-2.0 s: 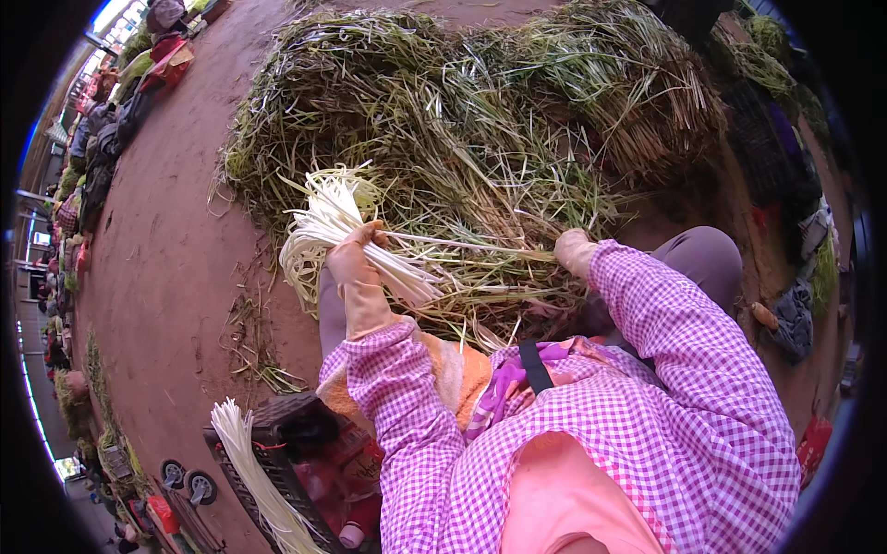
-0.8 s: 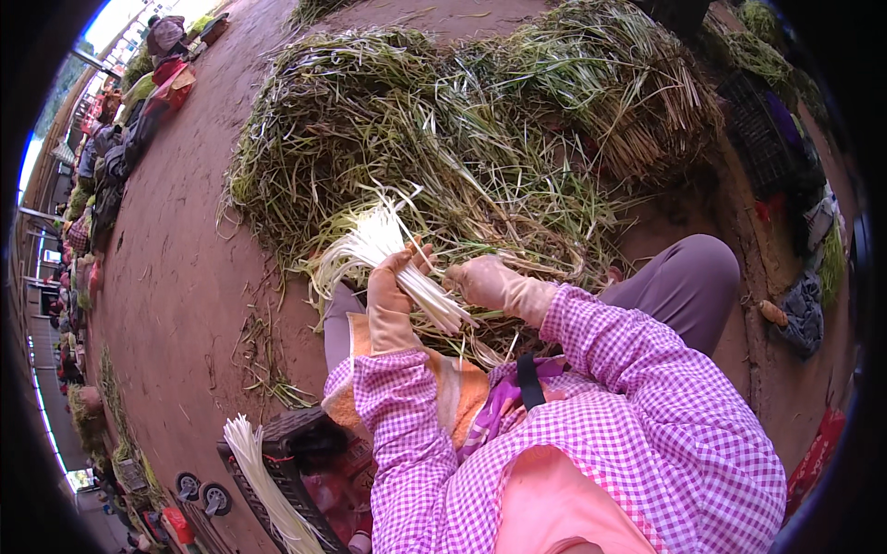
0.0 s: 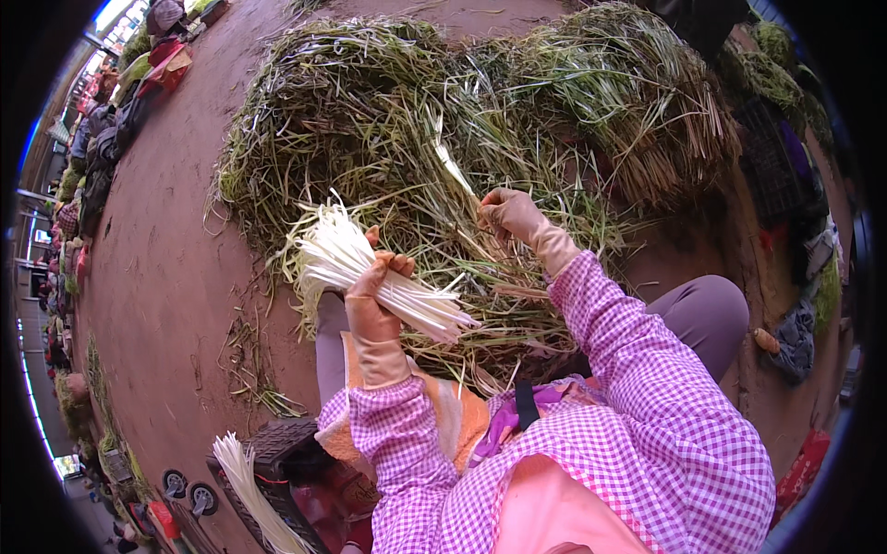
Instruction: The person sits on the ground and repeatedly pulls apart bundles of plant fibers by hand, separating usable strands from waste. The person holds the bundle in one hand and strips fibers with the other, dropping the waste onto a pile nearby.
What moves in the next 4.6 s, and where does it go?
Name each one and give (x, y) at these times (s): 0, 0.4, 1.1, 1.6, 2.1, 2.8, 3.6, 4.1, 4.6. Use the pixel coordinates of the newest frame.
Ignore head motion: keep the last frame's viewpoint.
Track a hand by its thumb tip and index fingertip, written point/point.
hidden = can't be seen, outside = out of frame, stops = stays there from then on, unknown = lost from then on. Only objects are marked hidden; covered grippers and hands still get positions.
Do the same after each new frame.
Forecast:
bundle of peeled white stalks: (371, 280) (371, 279) (369, 283) (382, 276) (408, 265) (391, 270) (408, 268) (388, 273) (391, 285)
single plant stalk: (457, 175) (462, 198) hidden hidden hidden hidden hidden hidden hidden
single plant stalk: hidden hidden hidden (462, 209) (451, 281) (458, 269) (453, 278) (456, 299) hidden
left hand: (379, 261)/(371, 235) (359, 255)/(357, 231) (375, 263)/(361, 240) (392, 253)/(390, 243) (431, 263)/(441, 262) (409, 260)/(420, 256) (435, 272)/(441, 272) (410, 263)/(417, 264) (413, 281)/(418, 280)
right hand: (487, 213)/(484, 215) (507, 224)/(501, 214) (491, 229)/(499, 225) (489, 247)/(482, 246) (492, 334)/(483, 335) (554, 269)/(562, 269) (459, 280)/(455, 284) (515, 297)/(518, 297) (507, 226)/(508, 224)

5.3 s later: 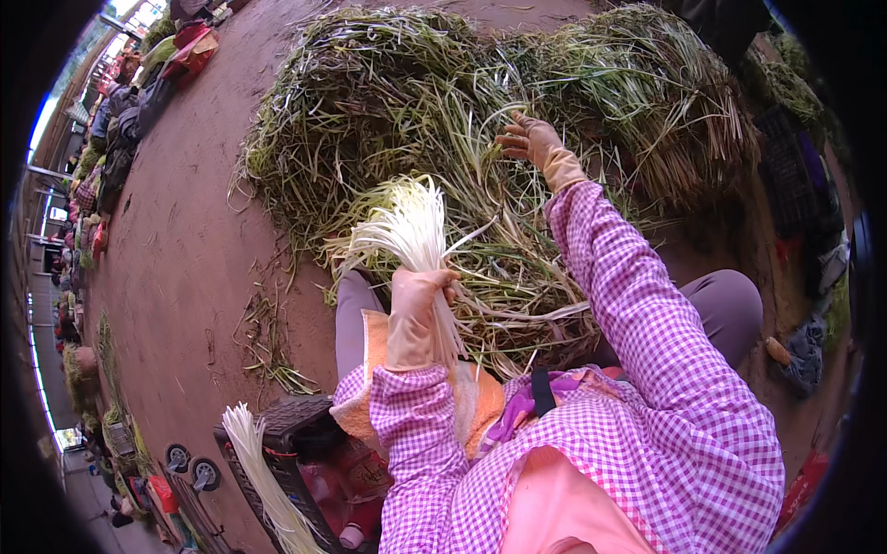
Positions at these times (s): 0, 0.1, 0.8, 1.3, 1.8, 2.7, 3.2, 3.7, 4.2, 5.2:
bundle of peeled white stalks: (424, 269) (420, 268) (431, 264) (331, 279) (352, 275) (427, 257) (427, 250) (437, 248) stops
single plant stalk: hidden (522, 136) (444, 233) (294, 226) hidden hidden hidden hidden hidden hidden
single plant stalk: hidden hidden hidden hidden (485, 180) (486, 256) (476, 261) (474, 254) (481, 252) (476, 260)
left hand: (448, 269)/(454, 275) (444, 262)/(450, 267) (440, 253)/(451, 243) (325, 266)/(320, 228) (342, 264)/(326, 229) (449, 249)/(454, 246) (443, 243)/(455, 243) (458, 242)/(464, 243) (464, 241)/(473, 242) (461, 251)/(468, 254)
right hand: (513, 120)/(511, 127) (521, 135)/(524, 141) (476, 291)/(471, 286) (527, 317)/(515, 316) (501, 210)/(504, 209) (513, 329)/(492, 302) (544, 293)/(531, 281) (480, 253)/(481, 256) (492, 264)/(500, 262) (485, 261)/(477, 273)

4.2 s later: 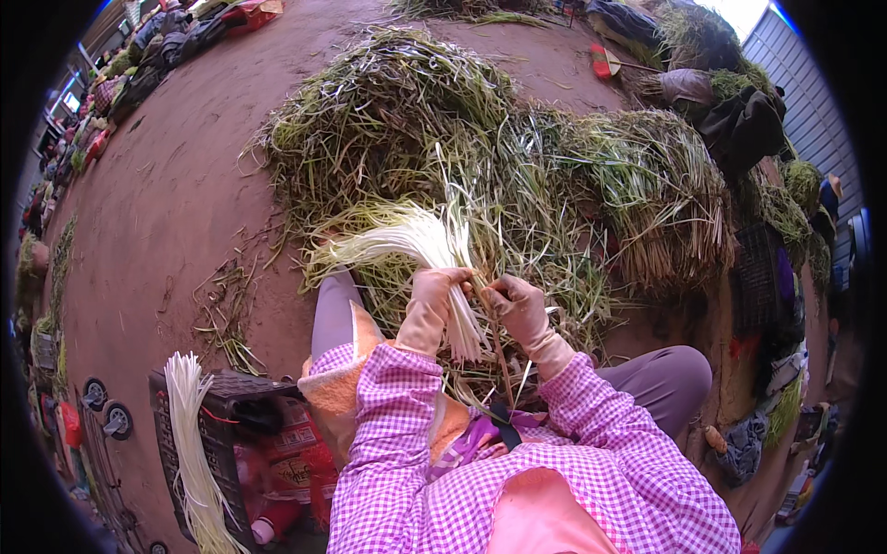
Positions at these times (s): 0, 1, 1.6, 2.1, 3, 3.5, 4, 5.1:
bundle of peeled white stalks: (442, 263) (440, 265) (425, 258) (450, 274) (408, 272) (397, 285) (334, 249) (369, 271)
single plant stalk: (477, 280) (470, 287) (516, 276) (476, 266) (483, 246) (441, 312) hidden hidden
left hand: (464, 267)/(471, 270) (459, 274)/(464, 279) (451, 258)/(451, 258) (474, 283)/(479, 286) (423, 256)/(430, 247) (405, 272)/(412, 266) (318, 237)/(324, 196) (348, 245)/(359, 212)
right hand: (485, 293)/(492, 293) (478, 289)/(466, 299) (519, 300)/(517, 305) (488, 295)/(500, 254) (504, 292)/(497, 293) (477, 331)/(474, 330) (530, 274)/(526, 255) (491, 257)/(492, 255)

